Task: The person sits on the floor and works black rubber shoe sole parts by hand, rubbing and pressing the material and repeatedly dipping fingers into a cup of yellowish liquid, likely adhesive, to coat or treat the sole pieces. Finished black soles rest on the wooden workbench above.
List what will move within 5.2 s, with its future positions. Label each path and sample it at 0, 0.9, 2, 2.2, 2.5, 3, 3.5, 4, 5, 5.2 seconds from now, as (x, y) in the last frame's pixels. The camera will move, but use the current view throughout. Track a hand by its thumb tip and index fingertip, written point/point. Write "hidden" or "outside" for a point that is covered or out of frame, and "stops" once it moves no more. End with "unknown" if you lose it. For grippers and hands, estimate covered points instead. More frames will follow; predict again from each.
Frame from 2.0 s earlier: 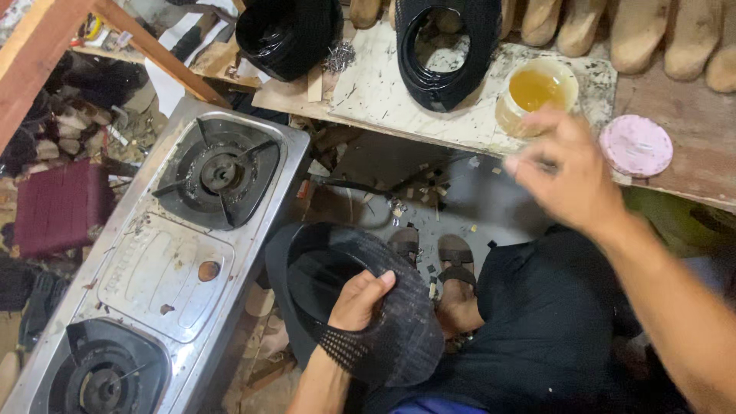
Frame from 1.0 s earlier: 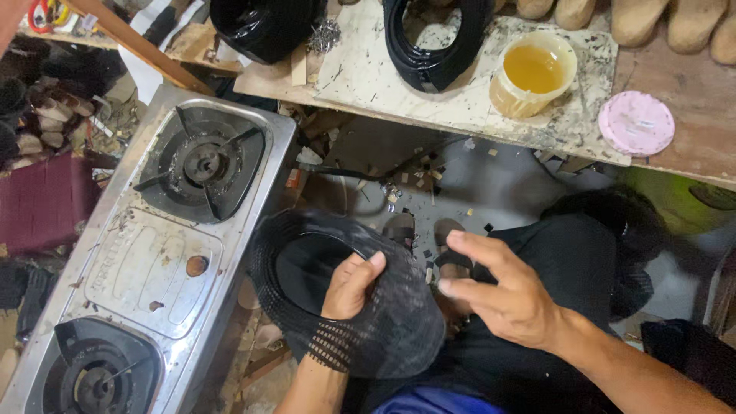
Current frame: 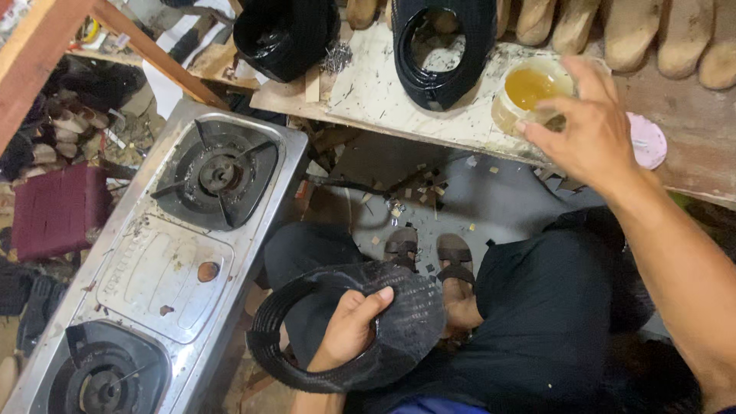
black mesh shoe upper: (354, 324) (373, 339) (374, 347) (373, 351) (366, 346) (367, 320) (366, 318) (394, 311) (390, 316) (390, 316)
left hand: (387, 293)/(407, 303) (416, 312)/(435, 309) (411, 301)/(421, 280) (411, 302)/(419, 278) (401, 294)/(413, 278) (352, 269)/(356, 252) (357, 273)/(356, 261) (401, 273)/(399, 244) (399, 282)/(401, 251) (394, 277)/(393, 248)
right hand: (514, 130)/(529, 110) (474, 311)/(456, 308) (466, 288)/(441, 271) (466, 285)/(439, 268) (464, 285)/(443, 266) (485, 237)/(475, 210) (508, 125)/(531, 91) (461, 271)/(453, 245) (457, 284)/(437, 277) (453, 284)/(433, 279)

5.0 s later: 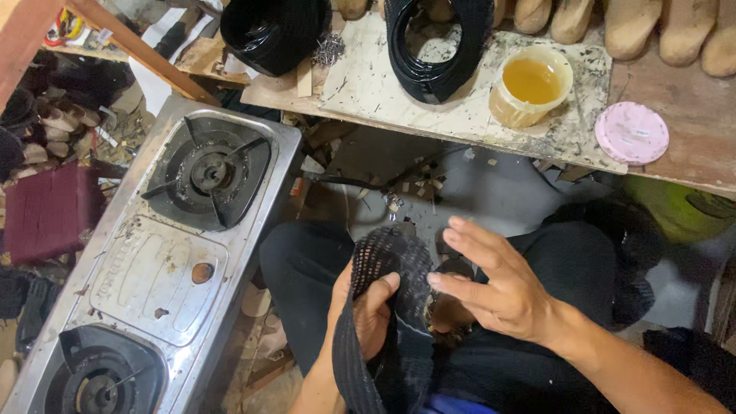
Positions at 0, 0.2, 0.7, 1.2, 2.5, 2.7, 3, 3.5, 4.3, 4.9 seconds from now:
black mesh shoe upper: (388, 313) (387, 313) (400, 309) (388, 308) (394, 308) (392, 305) (392, 309) (387, 310) (384, 299) (370, 312)
left hand: (396, 278)/(397, 247) (390, 274)/(389, 244) (402, 277)/(413, 274) (392, 283)/(395, 272) (402, 275)/(401, 266) (397, 270)/(398, 256) (413, 279)/(424, 279) (407, 285)/(415, 291) (396, 271)/(402, 271) (396, 277)/(403, 276)
right hand: (455, 279)/(434, 273) (451, 279)/(430, 275) (443, 276)/(436, 225) (503, 122)/(526, 82) (455, 286)/(435, 282) (445, 307)/(433, 282) (451, 289)/(439, 265) (453, 285)/(426, 264) (438, 318)/(433, 258) (505, 142)/(517, 111)

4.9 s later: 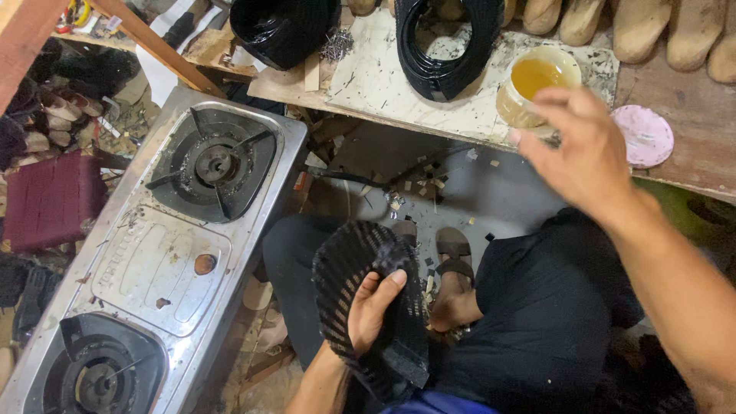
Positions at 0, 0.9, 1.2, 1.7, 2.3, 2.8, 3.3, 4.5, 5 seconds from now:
black mesh shoe upper: (370, 308) (372, 292) (381, 299) (375, 295) (385, 297) (380, 285) (338, 303) (386, 306) (384, 295)
left hand: (397, 275)/(404, 274) (407, 269)/(419, 272) (417, 279)/(431, 277) (410, 274)/(421, 276) (422, 281)/(436, 289) (406, 262)/(416, 261) (397, 282)/(406, 288) (412, 280)/(423, 271) (403, 276)/(415, 265)
right hand: (511, 143)/(523, 112) (452, 307)/(432, 285) (464, 289)/(438, 272) (459, 295)/(434, 287) (468, 271)/(446, 257) (435, 321)/(439, 246) (503, 183)/(512, 142) (461, 303)/(437, 286) (520, 165)/(522, 133)

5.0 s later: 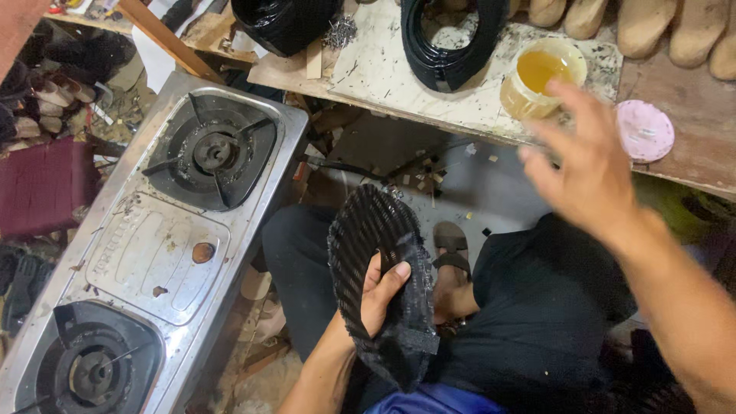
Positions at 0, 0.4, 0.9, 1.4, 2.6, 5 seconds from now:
black mesh shoe upper: (384, 285) (384, 277) (396, 279) (405, 281) (369, 303) hidden
left hand: (404, 266)/(415, 256) (401, 262)/(411, 247) (412, 258)/(423, 245) (411, 257)/(425, 247) (416, 266)/(426, 268) (567, 391)/(603, 380)
right hand: (523, 157)/(526, 124) (530, 110)/(550, 91) (455, 296)/(434, 263) (454, 321)/(437, 323) (454, 318)/(439, 300) (623, 307)/(679, 283)

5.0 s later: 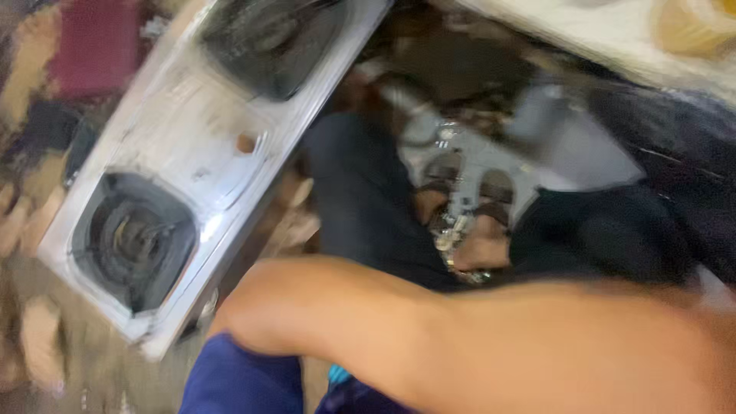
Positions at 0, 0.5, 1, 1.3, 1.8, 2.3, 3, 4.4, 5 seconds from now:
black mesh shoe upper: hidden outside outside outside outside outside (647, 398) hidden hidden
black mesh shoe upper: outside outside outside outside outside outside outside outside (365, 191)
left hand: (661, 400)/(726, 405) (426, 225)/(431, 215) (407, 224)/(408, 211) (410, 229)/(411, 217) (407, 228)/(414, 218) (404, 226)/(413, 219) (453, 227)/(456, 213) (532, 10)/(518, 19) (438, 202)/(443, 194)
right hand: (707, 309)/outside outside outside outside outside outside outside (681, 323)/(712, 305) (703, 217)/(726, 181)

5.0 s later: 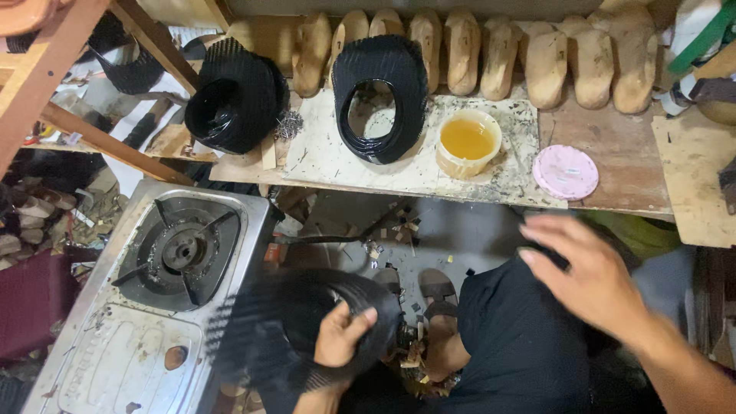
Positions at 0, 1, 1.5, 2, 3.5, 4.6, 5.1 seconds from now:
black mesh shoe upper: (305, 331) (352, 327) (388, 372) (386, 369) (360, 385) (355, 376) (344, 372)
left hand: (370, 315)/(372, 306) (374, 313)/(383, 303) (389, 329)/(398, 318) (373, 322)/(385, 318) (374, 315)/(394, 310) (348, 305)/(359, 285) (343, 302)/(357, 295)
right hand: (528, 261)/(527, 233) (441, 313)/(424, 286) (447, 343)/(410, 330) (437, 333)/(413, 333) (433, 341)/(411, 331) (432, 213)/(435, 186) (453, 201)/(462, 193)

